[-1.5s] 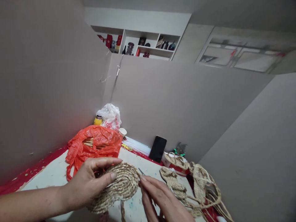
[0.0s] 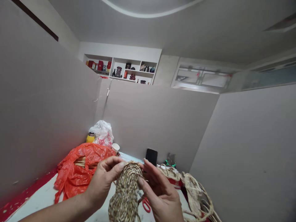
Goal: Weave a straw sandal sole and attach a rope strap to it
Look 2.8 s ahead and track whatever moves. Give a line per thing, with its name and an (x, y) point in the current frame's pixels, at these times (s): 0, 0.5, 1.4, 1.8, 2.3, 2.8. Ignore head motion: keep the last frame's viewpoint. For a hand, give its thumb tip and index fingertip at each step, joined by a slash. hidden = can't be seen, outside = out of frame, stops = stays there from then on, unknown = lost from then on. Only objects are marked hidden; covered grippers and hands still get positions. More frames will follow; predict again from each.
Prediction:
coiled straw sandal sole with trailing braid: (126, 194) (124, 195) (121, 200) (122, 199) (116, 193) (111, 171)
left hand: (125, 163)/(125, 166) (122, 163)/(127, 165) (132, 187)/(129, 185) (132, 186)/(131, 177) (127, 173)/(127, 168) (116, 153)/(115, 150)
right hand: (142, 178)/(145, 162) (139, 183)/(142, 165) (141, 188)/(134, 181) (141, 189)/(133, 180) (139, 188)/(133, 171) (165, 202)/(159, 201)

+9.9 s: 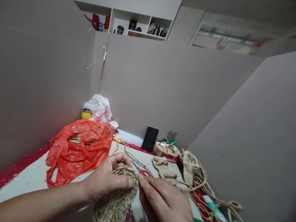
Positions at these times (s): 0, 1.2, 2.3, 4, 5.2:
coiled straw sandal sole with trailing braid: (117, 197) (116, 199) (118, 202) (129, 199) (135, 203)
left hand: (134, 185)/(130, 169) (134, 183)/(131, 173) (133, 180)/(131, 173) (128, 170)/(126, 169) (123, 170)/(123, 167)
right hand: (145, 187)/(138, 180) (148, 195)/(136, 179) (141, 192)/(135, 183) unknown

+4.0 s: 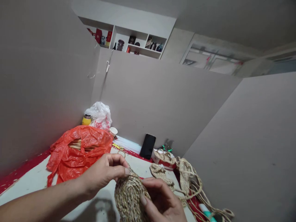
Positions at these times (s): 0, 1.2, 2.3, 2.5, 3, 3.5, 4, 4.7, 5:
coiled straw sandal sole with trailing braid: (131, 200) (137, 204) (132, 195) (131, 198) (128, 195) (129, 194) (124, 184) (118, 157) (102, 127)
left hand: (131, 173)/(128, 173) (126, 173)/(126, 171) (140, 185)/(142, 183) (140, 185)/(142, 184) (138, 183)/(141, 180) (139, 181)/(144, 181) (132, 173)/(137, 172) (121, 145)/(129, 145) (105, 120)/(111, 118)

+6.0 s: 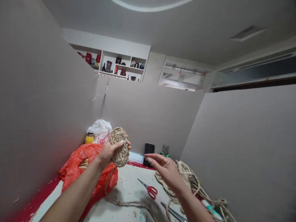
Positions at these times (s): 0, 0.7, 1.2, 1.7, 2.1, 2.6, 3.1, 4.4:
coiled straw sandal sole with trailing braid: (120, 147) (143, 175) (150, 187) (145, 168) (147, 175) (158, 185) (167, 192) (167, 194)
left hand: (126, 143)/(127, 141) (153, 172)/(151, 164) (163, 185)/(163, 189) (154, 173)/(154, 167) (142, 182)/(146, 159) (153, 171)/(150, 169) (160, 180)/(160, 181) (161, 187)/(157, 188)
right hand: (148, 158)/(145, 158) (157, 169)/(153, 157) (155, 173)/(153, 177) (162, 172)/(155, 158) (151, 166)/(147, 157) (168, 165)/(157, 159) (175, 168)/(164, 162) (171, 169)/(162, 165)

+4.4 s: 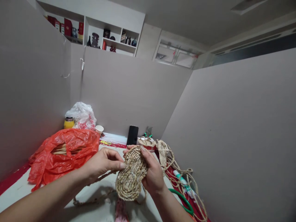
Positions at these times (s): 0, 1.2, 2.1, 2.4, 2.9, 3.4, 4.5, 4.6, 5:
coiled straw sandal sole with trailing braid: (132, 173) (130, 177) (128, 179) (128, 175) (118, 164) (108, 143) (98, 131) (99, 131) (101, 134)
left hand: (127, 167)/(124, 168) (120, 171)/(142, 179) (125, 179)/(138, 171) (122, 175)/(138, 169) (108, 158)/(132, 166) (99, 139)/(118, 140) (94, 128)/(104, 126) (94, 129)/(104, 126) (96, 130)/(110, 130)
right hand: (141, 148)/(133, 145) (147, 146)/(129, 140) (131, 159)/(131, 157) (146, 148)/(136, 136) (139, 147)/(129, 138) (137, 140)/(128, 137) (81, 167)/(86, 170) (78, 172)/(86, 172) unknown

